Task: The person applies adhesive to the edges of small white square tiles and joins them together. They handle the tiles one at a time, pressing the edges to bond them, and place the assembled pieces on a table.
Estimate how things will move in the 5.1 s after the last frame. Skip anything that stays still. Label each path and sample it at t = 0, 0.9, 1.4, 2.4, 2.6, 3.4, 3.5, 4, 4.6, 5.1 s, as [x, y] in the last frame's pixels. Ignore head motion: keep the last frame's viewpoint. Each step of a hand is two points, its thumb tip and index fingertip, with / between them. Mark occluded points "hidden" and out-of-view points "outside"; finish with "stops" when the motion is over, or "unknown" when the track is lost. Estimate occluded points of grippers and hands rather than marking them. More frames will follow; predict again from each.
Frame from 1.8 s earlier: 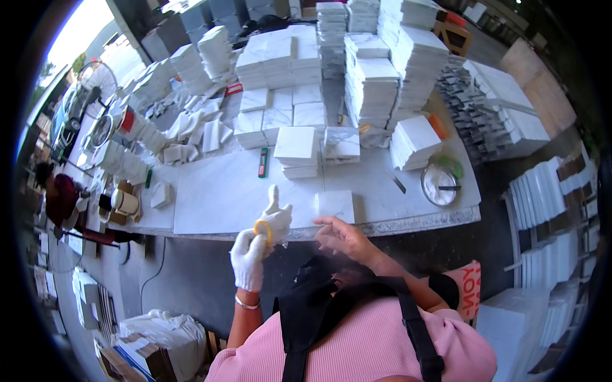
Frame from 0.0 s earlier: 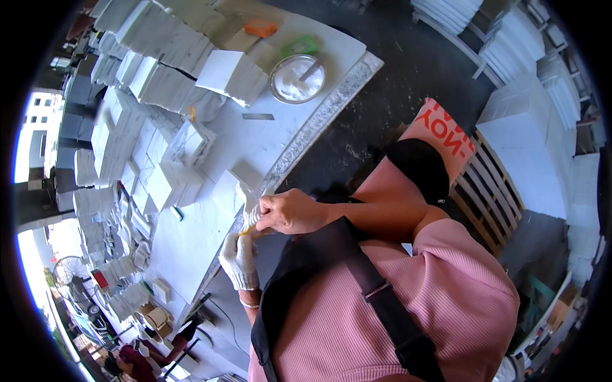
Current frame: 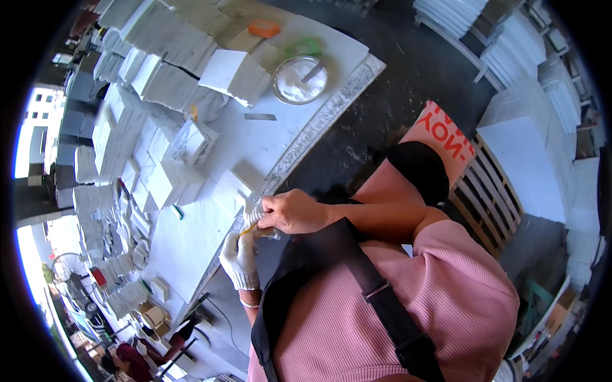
white knit glove with yellow cuff: [253, 215] [246, 213] [237, 237] [241, 241] [241, 239] [242, 238] [243, 238] [236, 206] [237, 182] [233, 205]
left hand: [246, 234]/[251, 239] [272, 219]/[269, 219] [250, 251]/[251, 252] [245, 257]/[249, 260] [245, 255]/[249, 259] [242, 251]/[246, 252] [242, 249]/[245, 250] [251, 217]/[251, 213] [251, 197]/[249, 197] [262, 214]/[259, 216]
right hand: [267, 227]/[264, 229] [272, 191]/[270, 199] outside outside outside [187, 324]/[169, 332] [210, 273]/[196, 263] [261, 202]/[251, 197] [273, 194]/[268, 191] [259, 185]/[245, 190]

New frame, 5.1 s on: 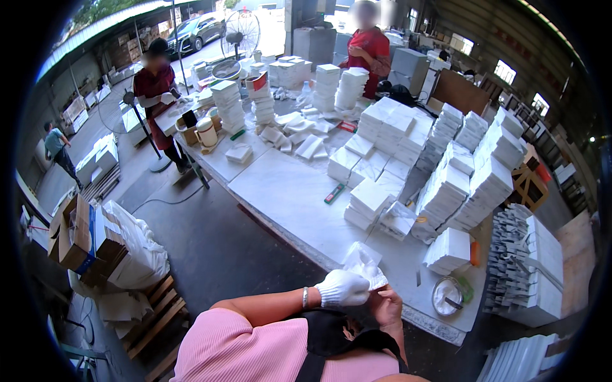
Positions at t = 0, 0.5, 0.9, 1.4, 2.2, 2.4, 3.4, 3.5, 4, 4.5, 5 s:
white knit glove with yellow cuff: [364, 267] [368, 274] [367, 266] [355, 275] [342, 249] [370, 240] hidden hidden hidden hidden hidden
left hand: [363, 295]/[358, 291] [372, 303]/[370, 299] [364, 310]/[358, 306] [354, 299]/[343, 288] [385, 286]/[385, 282] [389, 282]/[387, 278] [442, 249]/[435, 251] [452, 262]/[442, 262] [467, 292]/[458, 295] [468, 305]/[462, 299] [472, 288]/[464, 291]
right hand: [384, 289]/[375, 276] [377, 272]/[364, 266] [371, 273]/[371, 262] [335, 286]/[341, 268] [351, 274]/[345, 264] [367, 247]/[359, 236] [510, 249]/[494, 231] [507, 258]/[490, 235] [482, 270]/[488, 252] [522, 277]/[517, 250] [508, 267]/[504, 244]

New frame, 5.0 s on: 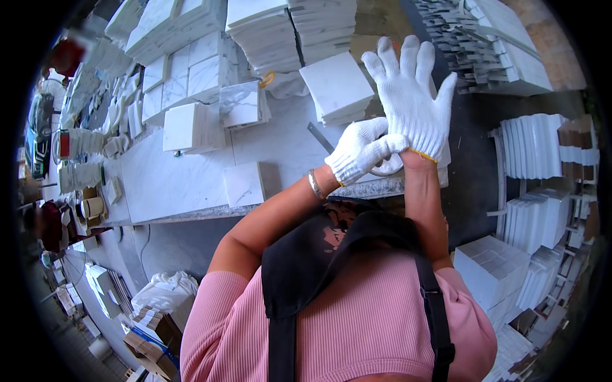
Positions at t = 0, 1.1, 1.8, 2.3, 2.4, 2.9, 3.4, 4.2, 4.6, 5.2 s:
left hand: [405, 141]/[398, 141] [317, 113]/[306, 104] [417, 156]/[396, 124] [400, 118]/[389, 94] [404, 133]/[395, 104] [404, 158]/[401, 141] [423, 155]/[419, 128] [408, 135]/[403, 123] [393, 133]/[389, 125] [435, 195]/[427, 176]
right hand: [457, 79]/[425, 40] [390, 71]/[383, 64] [375, 96]/[385, 69] [375, 125]/[383, 124] [374, 127]/[381, 125] [372, 138]/[376, 101] [391, 110]/[399, 100] [395, 122]/[398, 105] [382, 123]/[379, 102] [350, 141]/[333, 111]

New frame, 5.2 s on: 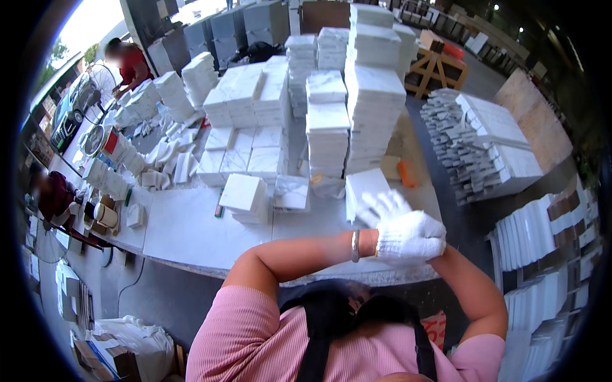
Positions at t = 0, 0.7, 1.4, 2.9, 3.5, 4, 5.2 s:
white square marble tile: [367, 185] [367, 185] [367, 188] [369, 260] [371, 253] [376, 251] [385, 241]
left hand: [435, 254]/[430, 245] [420, 235]/[417, 229] [359, 202]/[351, 199] [358, 257]/[361, 251] [363, 254]/[364, 248] [351, 231]/[362, 241] [356, 219]/[372, 226]
right hand: [375, 231]/[367, 208] [404, 182]/[407, 179] [378, 212]/[389, 198] [424, 217]/[393, 218] [396, 249]/[384, 246] [396, 245]/[392, 240] [403, 235]/[397, 227]

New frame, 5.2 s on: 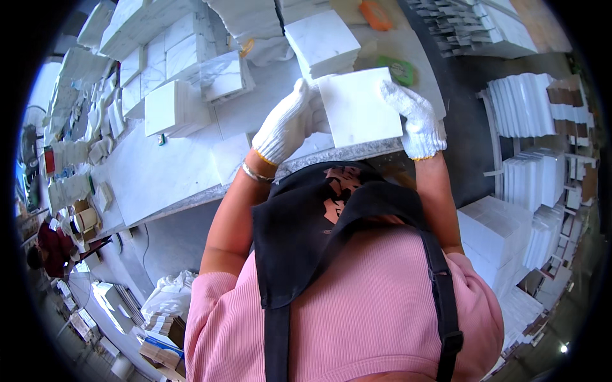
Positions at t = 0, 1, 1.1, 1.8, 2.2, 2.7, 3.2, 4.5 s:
white square marble tile: [360, 107] [331, 104] [328, 103] [321, 103] [330, 108] [319, 96] [310, 113] [269, 91]
left hand: [308, 81]/[339, 85] [317, 95]/[322, 95] [316, 95]/[321, 94] [314, 103]/[318, 93] [324, 108]/[326, 97] [308, 91]/[315, 91] [310, 111]/[315, 111] [313, 68]/[300, 64]
right hand: [386, 92]/[376, 82] [366, 106]/[360, 107] [364, 112]/[360, 112] [410, 75]/[398, 68] [355, 68]/[363, 49] [419, 75]/[406, 74] [390, 105]/[385, 116] [355, 64]/[357, 54]

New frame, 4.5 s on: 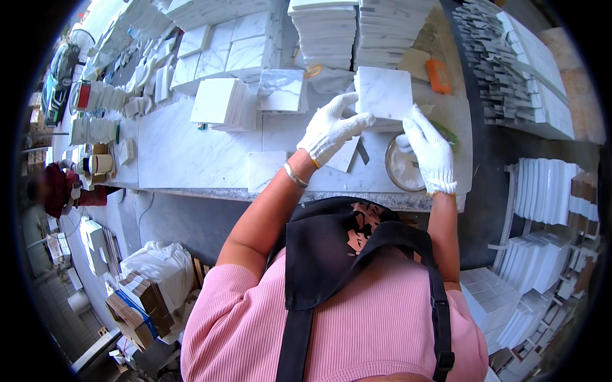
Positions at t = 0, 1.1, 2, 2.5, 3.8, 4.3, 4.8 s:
white square marble tile: [384, 93] [327, 159] [336, 155] [336, 155] hidden hidden hidden
white square marble tile: hidden [387, 93] [386, 94] [374, 111] [336, 152] [335, 160] hidden
white square marble tile: hidden hidden hidden [383, 82] [384, 105] [394, 125] [377, 145]
left hand: [370, 117]/[358, 105] [321, 137]/[322, 139] [358, 103]/[357, 99] [355, 119]/[342, 118] [315, 148]/[315, 149] [335, 124]/[348, 120] [366, 150]/[371, 138]
right hand: [407, 124]/[411, 113] [431, 146]/[414, 145] [403, 133]/[409, 117] [393, 153]/[395, 134] [406, 123]/[399, 123] [411, 142]/[404, 132] [448, 157]/[444, 149]

